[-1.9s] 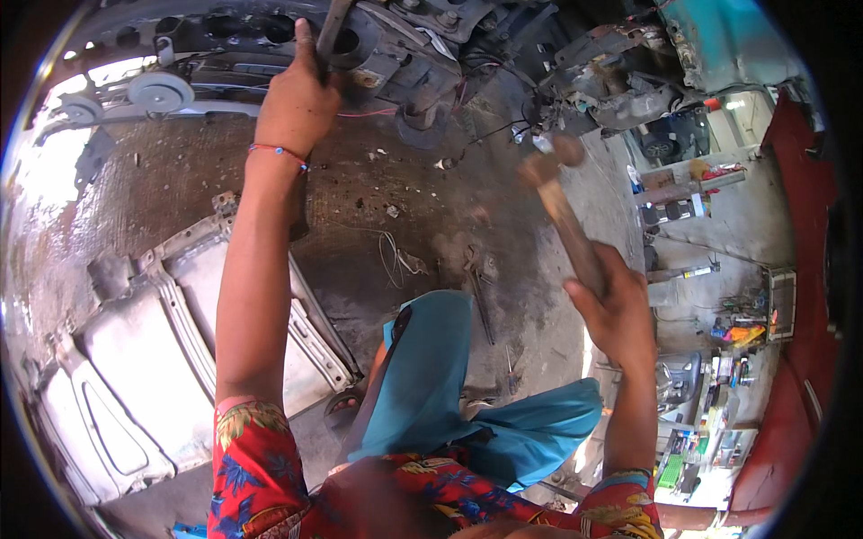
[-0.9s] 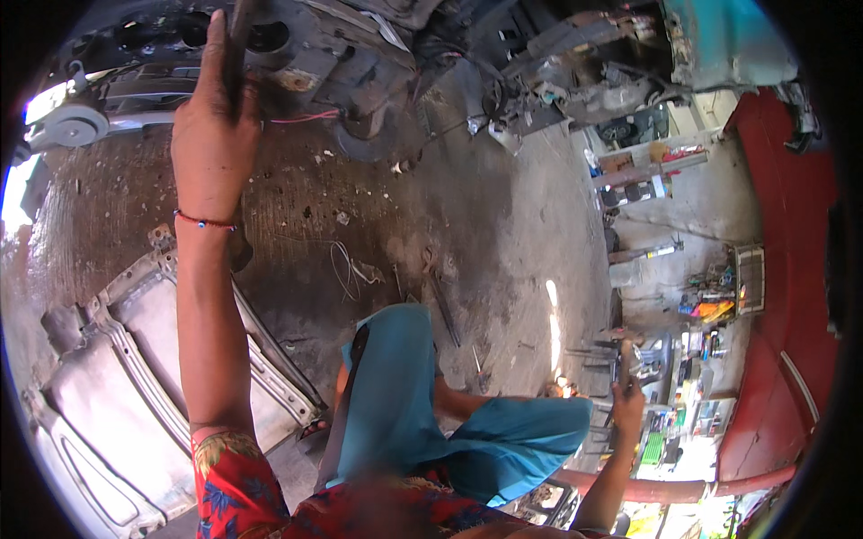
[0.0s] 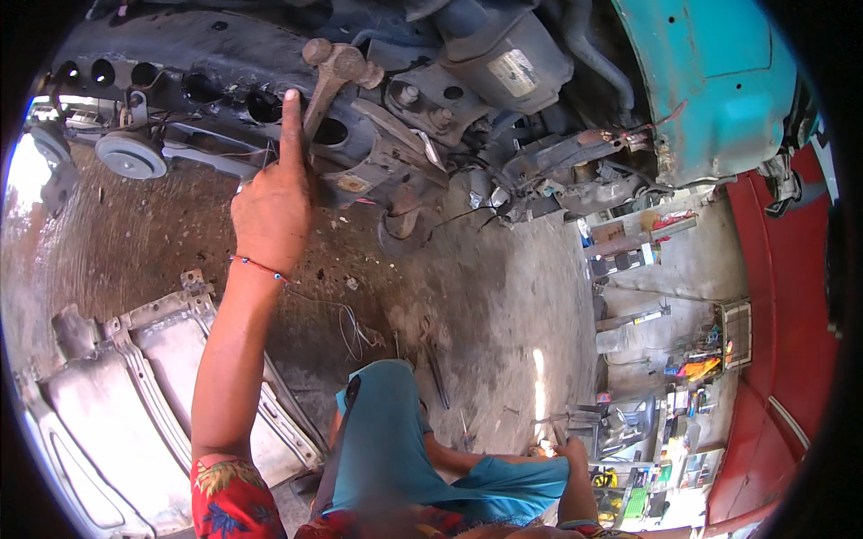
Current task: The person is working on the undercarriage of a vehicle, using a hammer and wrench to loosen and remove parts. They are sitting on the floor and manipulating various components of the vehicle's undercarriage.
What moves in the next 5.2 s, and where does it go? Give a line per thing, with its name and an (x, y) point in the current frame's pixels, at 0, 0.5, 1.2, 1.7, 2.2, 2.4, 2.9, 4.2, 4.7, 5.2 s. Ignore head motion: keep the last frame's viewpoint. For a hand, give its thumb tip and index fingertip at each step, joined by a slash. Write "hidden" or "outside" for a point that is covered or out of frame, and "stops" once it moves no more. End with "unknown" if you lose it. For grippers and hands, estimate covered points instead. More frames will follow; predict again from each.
ball-peen hammer with dark handle: (305, 146) (286, 176) (411, 305) (545, 255) (545, 230) (523, 257) (480, 322) (509, 146) (489, 122) (491, 124)
pick hammer with light wooden handle: (561, 437) (566, 422) (502, 329) (458, 329) (455, 317) (458, 320) (458, 326) (602, 281) (624, 213) (618, 216)
left hand: (296, 178)/(283, 100) (297, 164)/(277, 96) (429, 292)/(414, 249) (565, 225)/(563, 215) (566, 202)/(565, 199) (538, 233)/(537, 222) (492, 301)/(482, 281) (525, 153)/(496, 147) (499, 135)/(477, 118) (515, 127)/(481, 117)
right hand: (554, 448)/(566, 444) (562, 437)/(573, 434) (505, 352)/(512, 334) (467, 346)/(469, 332) (465, 338)/(465, 318) (468, 340)/(467, 320) (468, 344)/(469, 329) (592, 307)/(614, 274) (618, 254)/(630, 223) (624, 253)/(632, 228)

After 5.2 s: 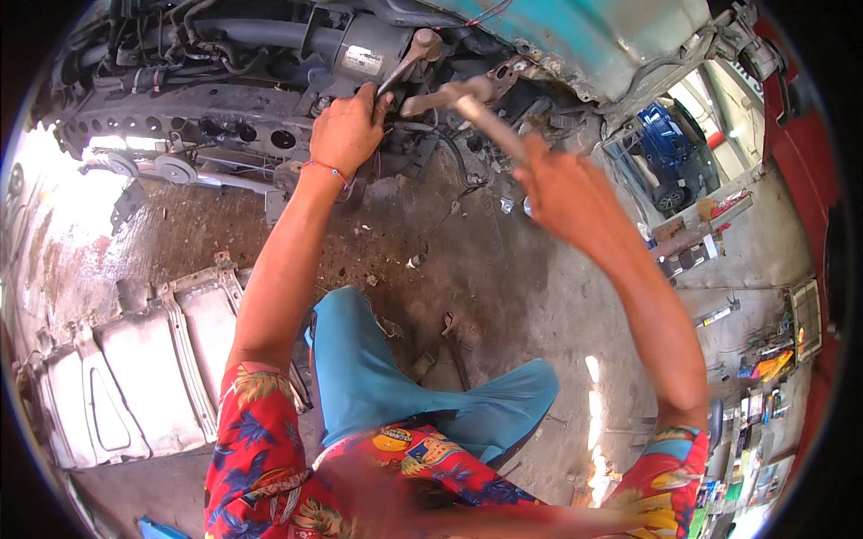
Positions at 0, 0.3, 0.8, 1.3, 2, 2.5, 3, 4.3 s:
ball-peen hammer with dark handle: (375, 102) (385, 91) (389, 96) (379, 99) (380, 99) (391, 111) (448, 164) (433, 379)
pick hammer with light wooden handle: (499, 132) (449, 172) (477, 146) (476, 143) (478, 140) (478, 174) (560, 271) (511, 380)
left hand: (389, 97)/(371, 101) (382, 108)/(372, 98) (392, 92)/(373, 96) (387, 96)/(372, 95) (389, 100)/(376, 96) (390, 105)/(375, 108) (429, 146)/(422, 150) (443, 357)/(432, 352)
right hand: (521, 167)/(528, 141) (496, 195)/(502, 160) (510, 158)/(524, 136) (502, 173)/(518, 147) (517, 189)/(531, 164) (518, 217)/(534, 196) (558, 282)/(549, 281) (498, 375)/(506, 365)

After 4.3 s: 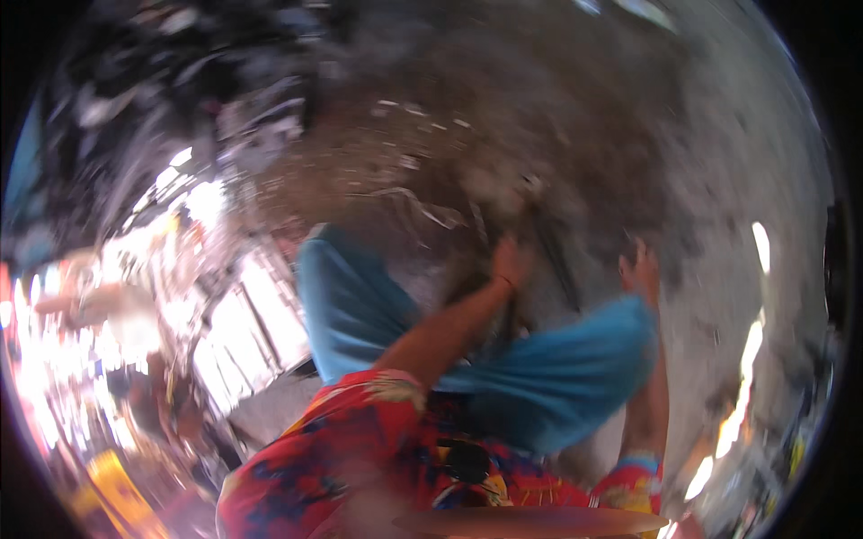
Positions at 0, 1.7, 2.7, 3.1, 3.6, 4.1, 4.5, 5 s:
ball-peen hammer with dark handle: (507, 276) (471, 270) stops
large steel pipe wrench: (552, 253) (287, 82) (278, 61) (266, 75) (279, 66) stops
left hand: (525, 240)/(515, 232) (236, 36)/(195, 39) (292, 47)/(286, 40) (243, 63)/(253, 42) (372, 127)/(358, 103) (368, 115)/(358, 93) (368, 115)/(356, 101) (367, 109)/(354, 93)
right hand: (614, 262)/(629, 244) (321, 125)/(323, 120) (296, 73)/(294, 75) (280, 24)/(262, 53) (270, 31)/(253, 68) (268, 36)/(254, 67) (263, 34)/(250, 66) (262, 33)/(249, 68)

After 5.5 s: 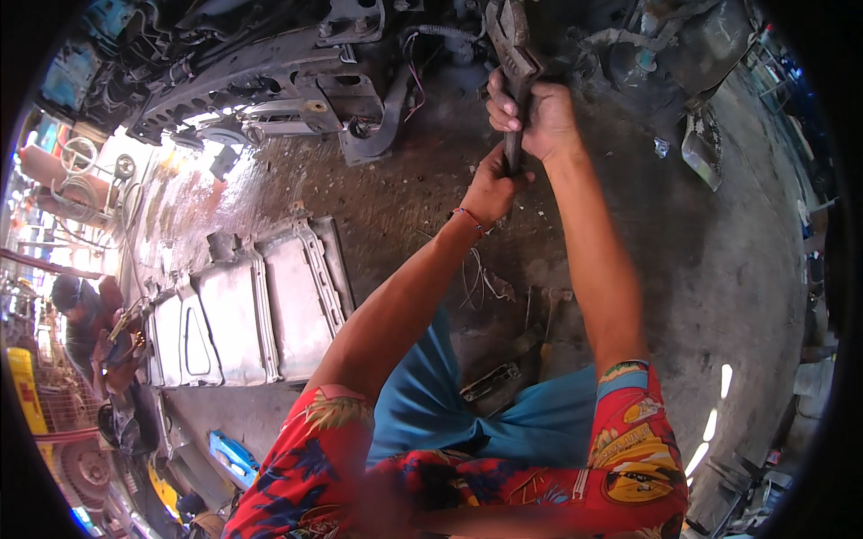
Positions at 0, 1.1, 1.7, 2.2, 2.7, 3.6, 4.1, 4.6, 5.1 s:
large steel pipe wrench: (518, 102) (511, 110) (509, 107) (520, 102) (509, 107) (516, 108) (519, 110) (527, 93) (531, 123)
left hand: (532, 177)/(529, 157) (530, 177)/(522, 162) (531, 168)/(522, 155) (543, 165)/(536, 147) (527, 170)/(520, 154) (541, 169)/(532, 157) (539, 165)/(533, 151) (535, 160)/(533, 142) (380, 292)/(339, 255)
right hand: (523, 72)/(497, 82) (520, 62)/(496, 87) (519, 67)/(498, 88) (532, 61)/(500, 83) (528, 62)/(501, 80) (533, 56)/(500, 91) (545, 60)/(509, 97) (532, 71)/(510, 88) (535, 72)/(523, 87)

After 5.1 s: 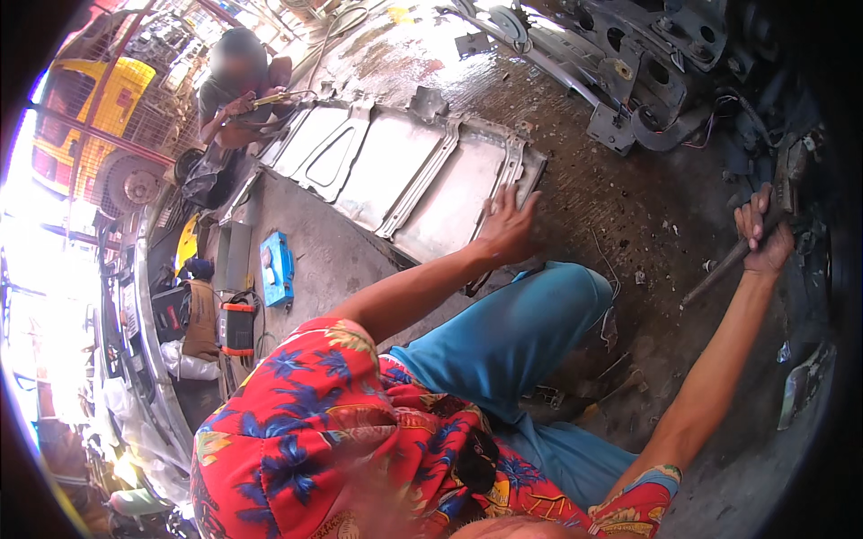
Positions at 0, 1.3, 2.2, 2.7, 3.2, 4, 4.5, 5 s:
left hand: (541, 248)/(535, 192) (501, 258)/(511, 213) stops

